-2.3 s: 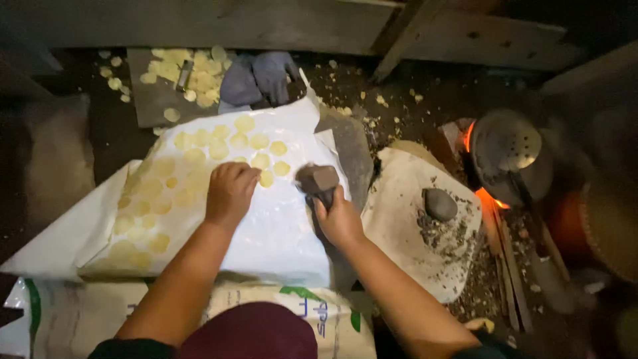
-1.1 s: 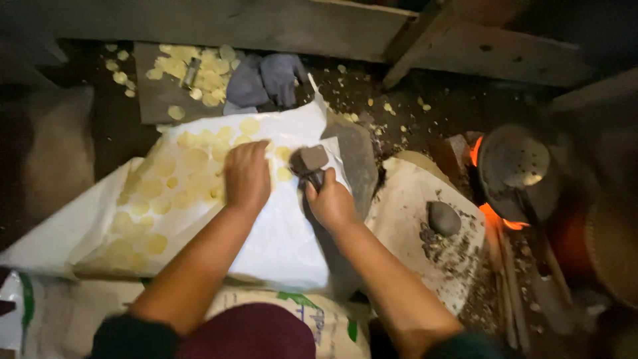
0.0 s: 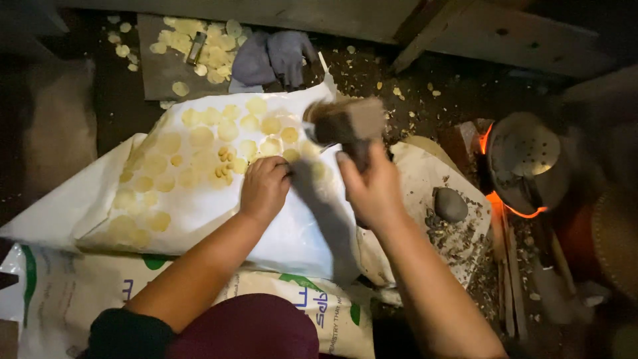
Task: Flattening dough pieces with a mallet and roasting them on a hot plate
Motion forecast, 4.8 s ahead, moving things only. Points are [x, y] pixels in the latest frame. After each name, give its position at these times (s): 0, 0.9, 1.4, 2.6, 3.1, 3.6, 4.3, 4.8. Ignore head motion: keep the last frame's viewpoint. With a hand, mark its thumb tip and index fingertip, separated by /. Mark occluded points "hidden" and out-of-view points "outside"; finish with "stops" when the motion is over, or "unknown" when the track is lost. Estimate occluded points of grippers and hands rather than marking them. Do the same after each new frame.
dark square-headed mallet: [348, 127] [312, 145] [362, 151] [323, 195] [312, 187] [299, 189] [298, 188] [435, 195]
left hand: [291, 178]/[289, 173] [260, 174]/[255, 169] [306, 189]/[304, 183] [286, 186]/[288, 172] [240, 166]/[239, 164] [269, 184]/[267, 163] [258, 177]/[257, 171] [288, 208]/[285, 186]
right hand: [332, 157]/[347, 156] [311, 174]/[330, 164] [344, 181]/[362, 187] [317, 219]/[317, 195] [309, 210]/[325, 203] [299, 212]/[296, 188] [300, 210]/[315, 198] [363, 219]/[353, 231]

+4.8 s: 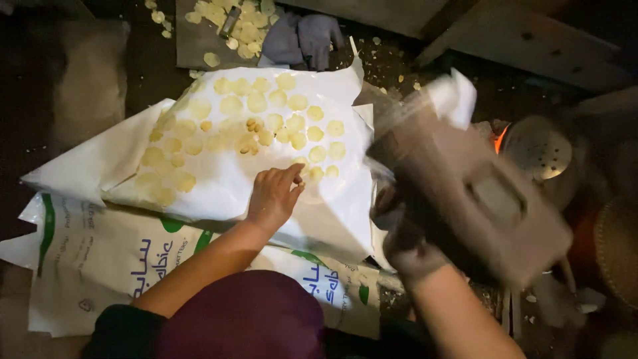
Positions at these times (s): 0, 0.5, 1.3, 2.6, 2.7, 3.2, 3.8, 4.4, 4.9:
dark square-headed mallet: [464, 189] [317, 189] [404, 180] [313, 133] [332, 113] [292, 145] [291, 146] [298, 130] [275, 166]
left hand: [302, 190]/[302, 167] [260, 151]/[253, 143] [287, 175]/[285, 170] [274, 150]/[271, 151] [283, 152]/[279, 152] [249, 155]/[238, 131] [245, 150]/[249, 141] [262, 166]/[257, 161] [238, 169]/[236, 161]
right hand: [386, 206]/[372, 218] [315, 214]/[334, 204] [335, 186]/[321, 178] [314, 171]/[329, 164] [325, 154]/[340, 152] [298, 175]/[314, 169] [297, 172]/[312, 164] [302, 166]/[317, 161] [282, 190]/[300, 181]

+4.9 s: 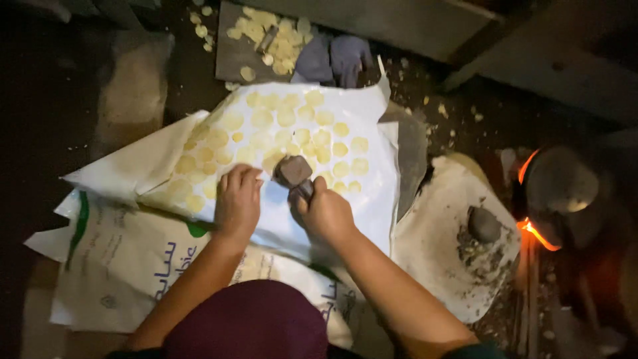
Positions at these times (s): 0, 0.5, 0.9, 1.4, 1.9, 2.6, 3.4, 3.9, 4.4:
dark square-headed mallet: [296, 175] [297, 153] [274, 166] [253, 142] [305, 169] [359, 187] [434, 213] stops
perforated metal ladle: [564, 207] [564, 207] [564, 207] [564, 207] [564, 207] [564, 207] outside outside outside
white plastic sheet with flattened yellow discs: [276, 170] [276, 170] [276, 170] [276, 170] [307, 159] [269, 166] [363, 178] stops
left hand: [259, 174]/[258, 166] [263, 175]/[256, 169] [256, 167]/[251, 163] [230, 298]/[227, 279] [203, 279]/[213, 257] [224, 270]/[224, 259] [430, 277]/[423, 274] [471, 259]/[456, 256] [474, 259]/[455, 258]
right hand: [300, 197]/[318, 190] [305, 184]/[321, 176] [285, 199]/[287, 182] [272, 176]/[288, 164] [299, 192]/[313, 184] [333, 206]/[351, 199] [578, 308]/[580, 312] [610, 309]/[613, 306] [618, 314]/[628, 295]

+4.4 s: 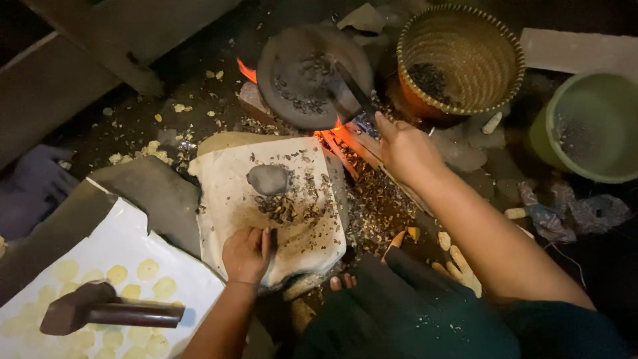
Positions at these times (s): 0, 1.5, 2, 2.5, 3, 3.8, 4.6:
perforated metal ladle: [344, 78] [337, 91] stops
round grey stone: [268, 179] [268, 179] [268, 179] [307, 208] [308, 206] [301, 210] [313, 200]
left hand: [269, 228]/[262, 241] [268, 230]/[261, 242] [274, 233]/[262, 235] [277, 234]/[272, 217] [271, 226]/[270, 216] [274, 223]/[272, 219] [273, 231]/[264, 216]
right hand: [384, 142]/[378, 117] [392, 154]/[387, 133] [299, 175]/[294, 173] [311, 228]/[288, 203] [306, 227]/[298, 203] [296, 220]/[293, 200] [304, 213]/[307, 191]

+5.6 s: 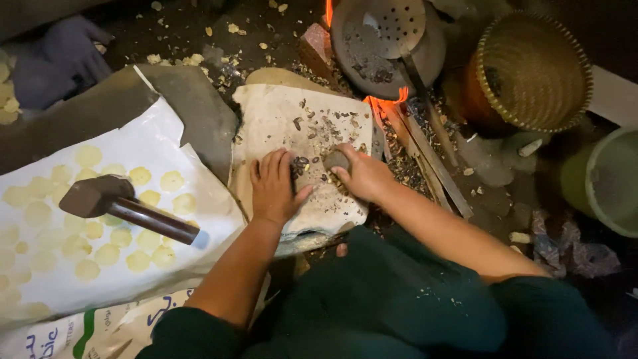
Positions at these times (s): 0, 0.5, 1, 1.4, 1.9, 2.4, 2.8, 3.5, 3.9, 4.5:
round grey stone: [337, 162] [317, 163] [315, 159] [342, 150] [314, 149] [319, 150] [303, 141] [314, 155] [298, 144] [303, 137]
left hand: [314, 190]/[291, 154] [314, 193]/[290, 158] [300, 166]/[296, 163] [317, 156]/[312, 149] [297, 173]/[297, 166] [302, 161]/[297, 156] [301, 183]/[296, 171] [293, 158]/[288, 156] [292, 164]/[284, 152] [294, 162]/[286, 159]
right hand: [337, 173]/[337, 152] [323, 175]/[317, 151] [320, 175]/[314, 156] [342, 163]/[345, 139] [321, 163]/[316, 141] [322, 166]/[323, 143] [309, 154]/[310, 130] [318, 166]/[314, 144] [304, 153]/[294, 130] [307, 151]/[307, 133]

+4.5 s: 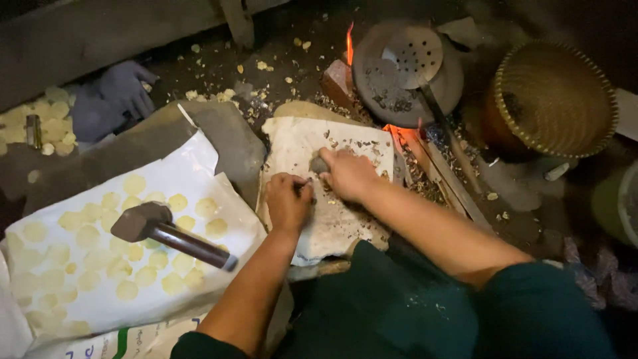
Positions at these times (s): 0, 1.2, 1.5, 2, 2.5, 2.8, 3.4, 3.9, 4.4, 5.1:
round grey stone: [320, 164] [324, 150] [332, 149] stops
left hand: [310, 187]/[303, 184] [327, 207]/[300, 176] [325, 205]/[300, 176] [322, 205]/[300, 177] [323, 203]/[327, 197] [299, 184]/[305, 183] [307, 181]/[312, 174] [309, 176]/[312, 175] [331, 207]/[331, 202] [305, 194]/[308, 204]
right hand: [323, 177]/[324, 160] [326, 164]/[321, 143] [315, 173]/[314, 166] [354, 180]/[352, 174] [349, 201]/[348, 192] [333, 191]/[332, 190] [340, 190]/[337, 181] [342, 186]/[343, 185] [336, 195]/[333, 207] [330, 184]/[329, 180]

